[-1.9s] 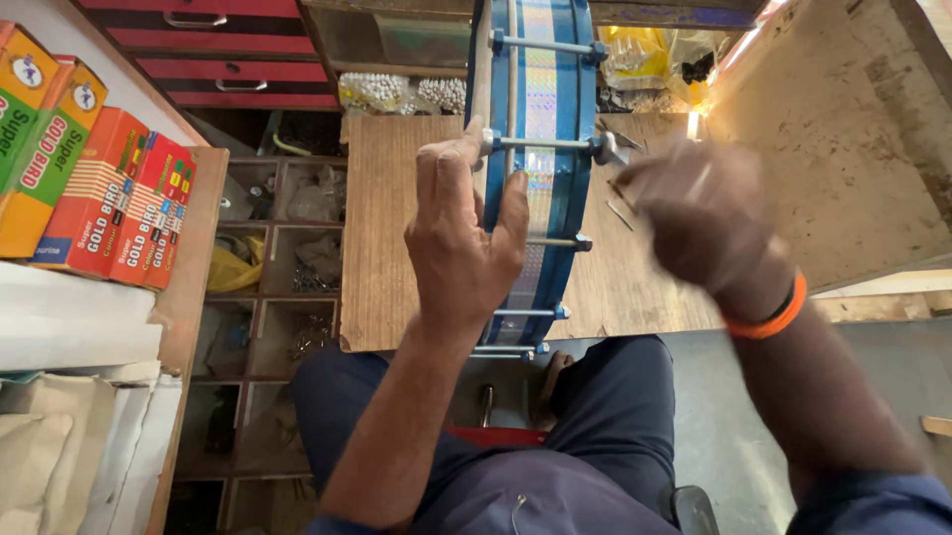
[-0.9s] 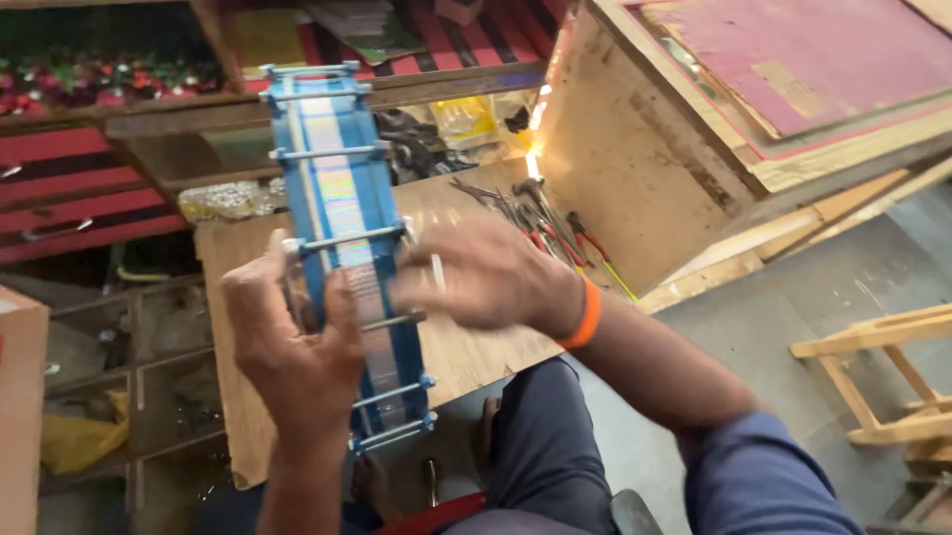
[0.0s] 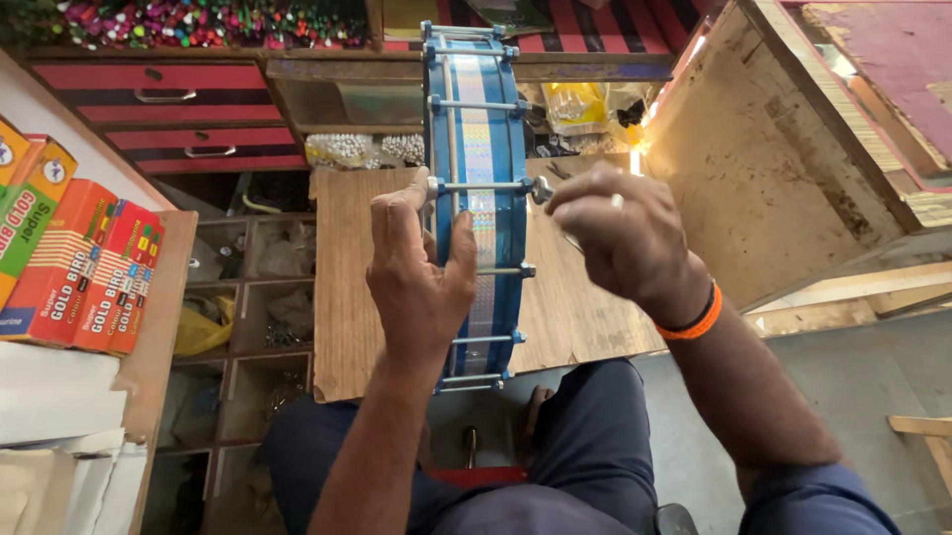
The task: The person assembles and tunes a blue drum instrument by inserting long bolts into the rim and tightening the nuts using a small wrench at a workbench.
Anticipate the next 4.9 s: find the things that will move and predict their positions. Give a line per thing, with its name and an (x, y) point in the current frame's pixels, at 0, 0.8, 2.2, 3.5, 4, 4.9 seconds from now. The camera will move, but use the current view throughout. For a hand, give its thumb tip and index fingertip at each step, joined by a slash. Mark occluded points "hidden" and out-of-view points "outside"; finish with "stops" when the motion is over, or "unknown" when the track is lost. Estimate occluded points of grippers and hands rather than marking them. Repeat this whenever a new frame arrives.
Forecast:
silver open-ended wrench: (573, 199) (567, 262) (565, 272) (565, 303) (557, 209) (566, 202)
small silver spanner: (431, 190) (423, 184) (432, 262) (435, 268) stops
left hand: (464, 214)/(431, 183) (433, 198)/(419, 175) (464, 276)/(424, 249) (463, 284)/(423, 258) stops
right hand: (558, 215)/(561, 219) (558, 231)/(546, 214) (585, 276)/(590, 284) (559, 337)/(560, 334) (574, 149)/(580, 138) (586, 154)/(588, 149)

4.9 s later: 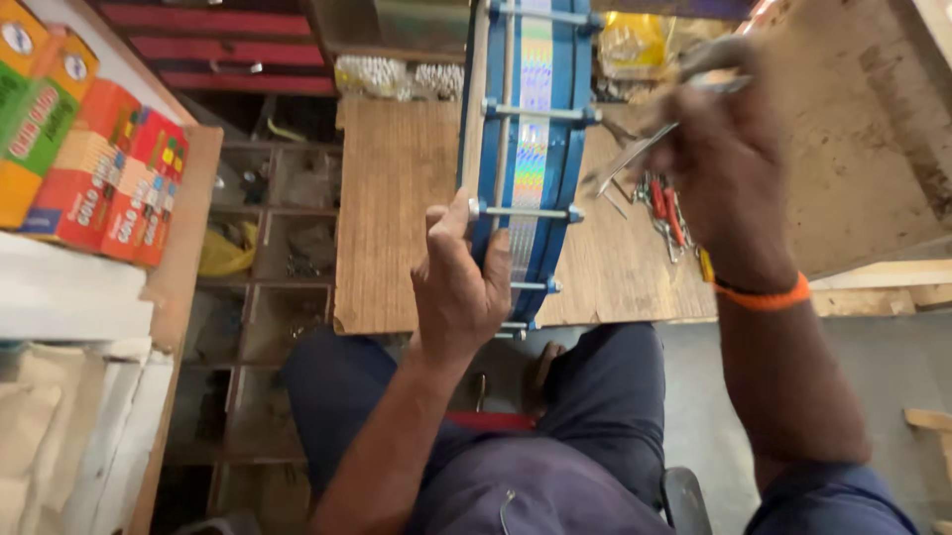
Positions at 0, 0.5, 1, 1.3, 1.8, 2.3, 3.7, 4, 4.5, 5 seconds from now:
blue drum with holographic stripe: (530, 152) (533, 149) (520, 152) (527, 151) (525, 154) (535, 118) (548, 160) stops
silver open-ended wrench: (643, 146) (596, 258) (645, 207) (598, 260) (625, 155) hidden (585, 349) (626, 284) (655, 209) (660, 126)
small silver spanner: (473, 211) (477, 205) (468, 205) (473, 203) (473, 207) (488, 175) (492, 177) (485, 171) (499, 165) (497, 178)
left hand: (505, 226)/(464, 192) (505, 222)/(464, 188) (499, 227)/(457, 194) (501, 225)/(460, 190) (503, 225)/(462, 190) (522, 200)/(483, 165) (517, 204)/(485, 167) (519, 193)/(484, 161) (529, 190)/(488, 154) (527, 207)/(489, 169)
right hand: (679, 88)/(682, 82) (585, 291)/(600, 270) (686, 219)/(681, 231) (578, 300)/(572, 310) (664, 91)/(662, 86) (538, 315)/(538, 284) (557, 286)/(553, 244) (628, 261)/(633, 234) (667, 223)/(687, 234) (692, 52)/(686, 39)

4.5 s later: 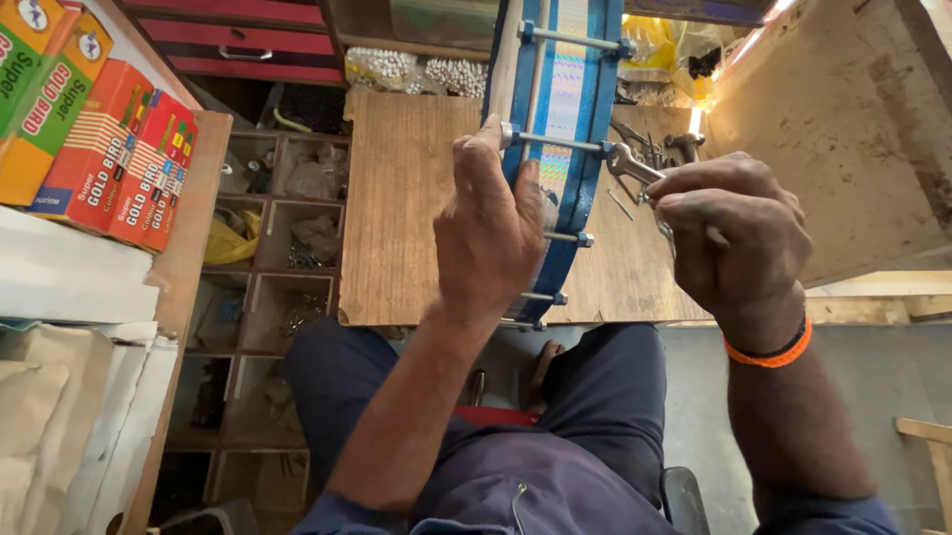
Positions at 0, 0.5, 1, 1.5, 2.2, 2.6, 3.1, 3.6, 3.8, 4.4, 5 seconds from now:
blue drum with holographic stripe: (559, 131) (558, 136) (547, 139) (553, 133) (559, 132) (555, 136) (561, 135) (556, 134) (551, 130) (553, 107) (535, 119)
silver open-ended wrench: (654, 178) (660, 104) (636, 189) (630, 120) (621, 228) (654, 119) (635, 213) (676, 108) (709, 135) (686, 155) hidden
small silver spanner: (504, 137) (502, 150) (492, 156) (493, 166) (498, 161) (495, 163) (499, 156) (499, 148) (494, 143) (490, 142) (470, 114)
left hand: (532, 163)/(494, 126) (530, 180)/(495, 140) (518, 183)/(484, 148) (522, 189)/(488, 149) (525, 185)/(490, 149) (523, 189)/(487, 149) (527, 181)/(490, 144) (527, 177)/(496, 140) (522, 169)/(486, 133) (526, 171)/(483, 129) (502, 148)/(465, 109)
right hand: (665, 193)/(684, 201) (692, 32)/(687, 19) (647, 192)/(651, 210) (646, 59)/(636, 59) (609, 254)/(607, 271) (683, 51)/(678, 46) (606, 247)/(619, 249) (721, 53)/(721, 50) (753, 110)/(766, 104) (634, 197)/(639, 182) (731, 131)/(711, 79)

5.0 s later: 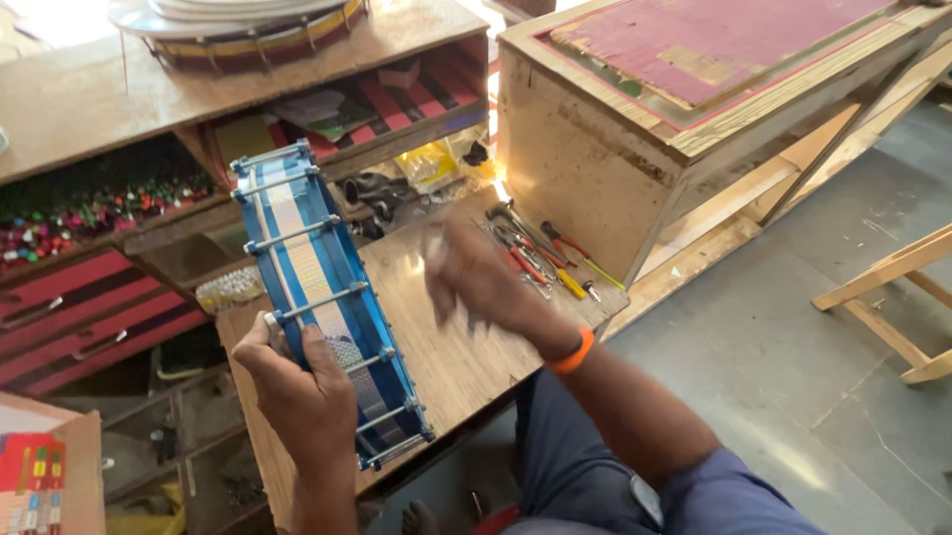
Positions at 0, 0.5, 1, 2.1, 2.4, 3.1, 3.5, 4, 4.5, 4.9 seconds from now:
blue drum with holographic stripe: (324, 297) (346, 283) (338, 295) (351, 284) (355, 290) (350, 294) (347, 296) (354, 291) (348, 272) (338, 278)
silver open-ended wrench: hidden hidden hidden hidden (483, 304) (447, 328) (427, 334) (435, 348) (442, 358) (421, 368)
small silver spanner: (272, 324) (278, 270) (248, 310) (325, 338) (329, 342) (332, 346) (329, 349) (327, 350) (319, 339) (309, 346)
left hand: (311, 330)/(268, 322) (291, 273)/(277, 270) (256, 320)/(255, 306) (355, 343)/(320, 334) (356, 344)/(319, 338) (358, 347)/(324, 344) (356, 349)/(322, 347) (353, 359)/(314, 351) (354, 339)/(311, 332) (346, 348)/(302, 344)
right hand: (425, 246)/(401, 221) (417, 391)/(413, 368) (421, 402)/(420, 389) (464, 370)/(451, 338) (472, 293)/(475, 298) (463, 332)/(469, 335) (440, 356)/(444, 359) (429, 301)/(421, 317) (451, 411)/(462, 391) (423, 423)/(447, 408)

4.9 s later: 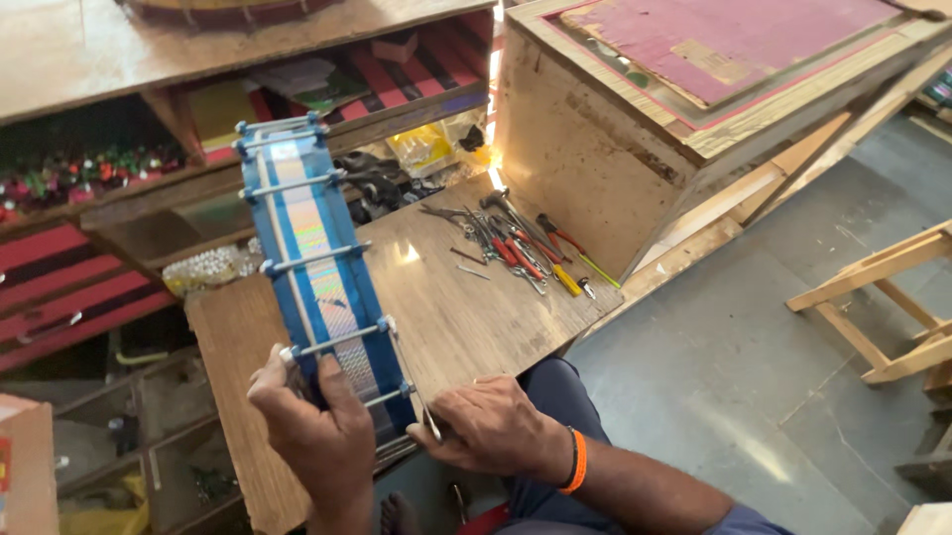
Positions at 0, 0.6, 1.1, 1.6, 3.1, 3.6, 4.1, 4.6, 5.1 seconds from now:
blue drum with holographic stripe: (321, 282) (314, 277) (318, 273) (321, 284) (310, 279) (310, 280) (328, 303) (320, 303) (320, 323)
silver open-ended wrench: (412, 379) (384, 377) (330, 314) (402, 201) hidden hidden hidden hidden hidden
small silver spanner: (289, 358) (260, 353) hidden hidden (265, 319) (256, 350) (272, 364) hidden hidden
left hand: (330, 359)/(281, 355) (307, 345)/(263, 354) (297, 340)/(254, 349) (314, 334)/(277, 329) (308, 328)/(262, 321) (305, 336)/(265, 331) (308, 343)/(267, 338) (305, 342)/(268, 336) (287, 335)/(245, 327)
right hand: (414, 438)/(440, 422) (399, 435)/(411, 408) (337, 339)/(312, 295) (365, 223)/(360, 165) (352, 338)/(344, 303) (456, 404)/(443, 386) (436, 417)/(423, 394) (412, 429)/(410, 405) (406, 441)/(396, 421)

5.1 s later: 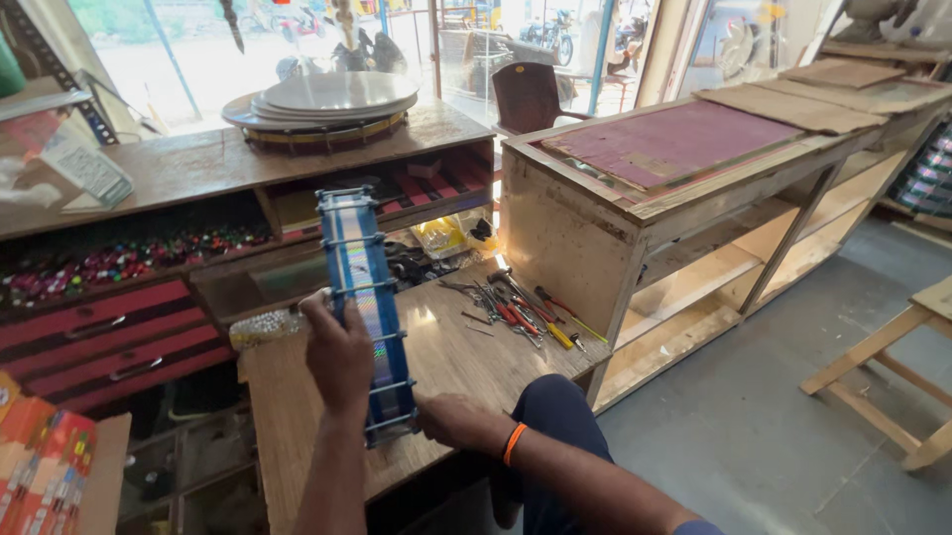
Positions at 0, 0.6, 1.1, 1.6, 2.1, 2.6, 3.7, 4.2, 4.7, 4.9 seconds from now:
blue drum with holographic stripe: (369, 309) (367, 294) (371, 289) (370, 304) (368, 311) (370, 300) (395, 370) (397, 363) (375, 347) (364, 338)
silver open-ended wrench: hidden hidden hidden hidden hidden hidden (452, 429) (451, 426) (487, 377) (485, 367)
small silver spanner: hidden hidden hidden hidden (307, 291) (333, 329) hidden hidden hidden hidden
left hand: (350, 301)/(325, 293) (338, 289)/(318, 287) (341, 281)/(321, 278) (343, 276)/(321, 267) (309, 297)/(312, 295) (329, 336)/(327, 320) unknown
right hand: (423, 424)/(416, 409) (414, 417)/(413, 397) (413, 419)/(417, 406) (432, 421)/(424, 410) (432, 430)/(415, 412) (427, 430)/(415, 415) (414, 418)/(440, 422) (415, 414)/(440, 415) (474, 365)/(462, 355) (472, 343)/(463, 337)

